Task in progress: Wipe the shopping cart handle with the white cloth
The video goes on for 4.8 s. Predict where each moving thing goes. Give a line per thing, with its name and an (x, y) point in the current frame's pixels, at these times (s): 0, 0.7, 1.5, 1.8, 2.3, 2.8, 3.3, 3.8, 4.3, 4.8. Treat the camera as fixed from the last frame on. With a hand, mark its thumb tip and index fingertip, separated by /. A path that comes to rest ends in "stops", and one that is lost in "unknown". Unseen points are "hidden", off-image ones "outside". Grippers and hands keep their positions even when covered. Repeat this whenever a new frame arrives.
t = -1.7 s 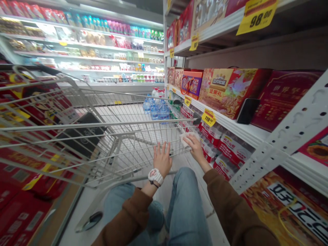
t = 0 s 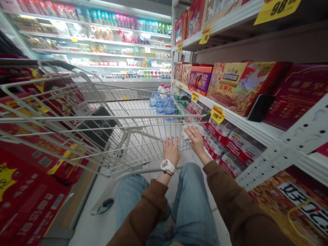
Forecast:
white cloth: (191, 133) (190, 135) (182, 132) (180, 138) (179, 137) (178, 137) (173, 136) (172, 140) (170, 139) (168, 142)
left hand: (176, 149)/(177, 137) (175, 150)/(177, 137) (163, 153)/(163, 139) (164, 153)/(164, 138) (165, 154)/(165, 138) (164, 155)/(164, 140) (152, 154)/(154, 140) (152, 154)/(154, 140) stops
right hand: (194, 141)/(185, 131) (192, 143)/(183, 131) (185, 139)/(176, 129) (186, 145)/(176, 135) (184, 145)/(174, 135) (183, 146)/(173, 136) (177, 143)/(167, 132) (177, 146)/(166, 138) (174, 146)/(163, 138) (171, 148)/(160, 140)

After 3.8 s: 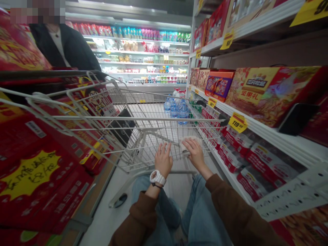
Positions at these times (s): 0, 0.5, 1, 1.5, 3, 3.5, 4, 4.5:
white cloth: (189, 145) (186, 144) (184, 146) (180, 141) (174, 134) (173, 134) (170, 136) (168, 135)
left hand: (168, 157)/(170, 144) (166, 158)/(170, 144) (166, 158)/(169, 144) (166, 159)/(170, 145) (153, 157)/(155, 143) (155, 155)/(157, 142) (156, 156)/(157, 142) (158, 155)/(160, 141)
right hand: (192, 152)/(182, 142) (190, 152)/(179, 142) (187, 154)/(176, 144) (183, 148)/(173, 139) (178, 141)/(168, 132) (177, 141)/(166, 131) (173, 143)/(162, 133) (172, 142)/(161, 133)

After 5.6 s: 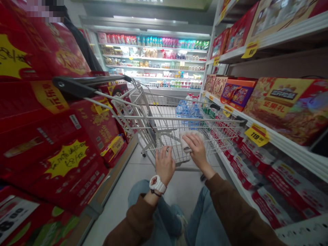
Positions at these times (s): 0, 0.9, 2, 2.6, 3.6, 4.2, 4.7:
white cloth: (190, 141) (189, 145) (189, 143) (188, 144) (178, 137) (176, 133) (174, 133)
metal shopping cart: (165, 128) (172, 128) (174, 127) (177, 127) (185, 129) (188, 129) (188, 130)
left hand: (170, 158)/(171, 147) (164, 160)/(165, 146) (168, 159)/(170, 146) (170, 160)/(173, 145) (166, 163)/(168, 148) (160, 152)/(162, 134) (157, 148)/(161, 130)
right hand: (193, 148)/(183, 137) (193, 151)/(183, 141) (193, 149)/(180, 140) (191, 150)/(179, 141) (182, 144)/(170, 135) (177, 141)/(167, 133) (176, 140)/(165, 132)

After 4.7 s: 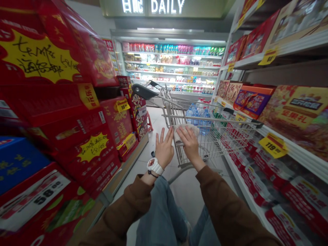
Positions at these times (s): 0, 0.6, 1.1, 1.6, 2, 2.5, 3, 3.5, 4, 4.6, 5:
white cloth: (185, 133) (184, 129) (181, 115) (175, 109) (166, 103) (175, 121) (202, 121) (200, 117) (197, 115) (211, 111) (216, 109)
metal shopping cart: (199, 131) (198, 130) (200, 129) (199, 130) (199, 131) (197, 127) (198, 125) (194, 121) (191, 118) (187, 121) (186, 122)
left hand: (169, 146)/(173, 129) (166, 143)/(172, 127) (165, 140)/(170, 126) (159, 131)/(162, 115) (156, 131)/(161, 118) (155, 130)/(160, 114) (175, 125)/(181, 111) (178, 110)/(181, 102) (177, 110)/(179, 102) (199, 123)/(203, 105) (180, 123)/(185, 103)
right hand: (186, 140)/(177, 131) (182, 133)/(174, 124) (178, 123)/(170, 112) (174, 118)/(165, 108) (163, 110)/(153, 101) (175, 128)/(165, 122) (203, 130)/(197, 117) (202, 126)/(195, 113) (199, 123)/(192, 112) (213, 121)/(206, 105) (218, 119)/(213, 101)

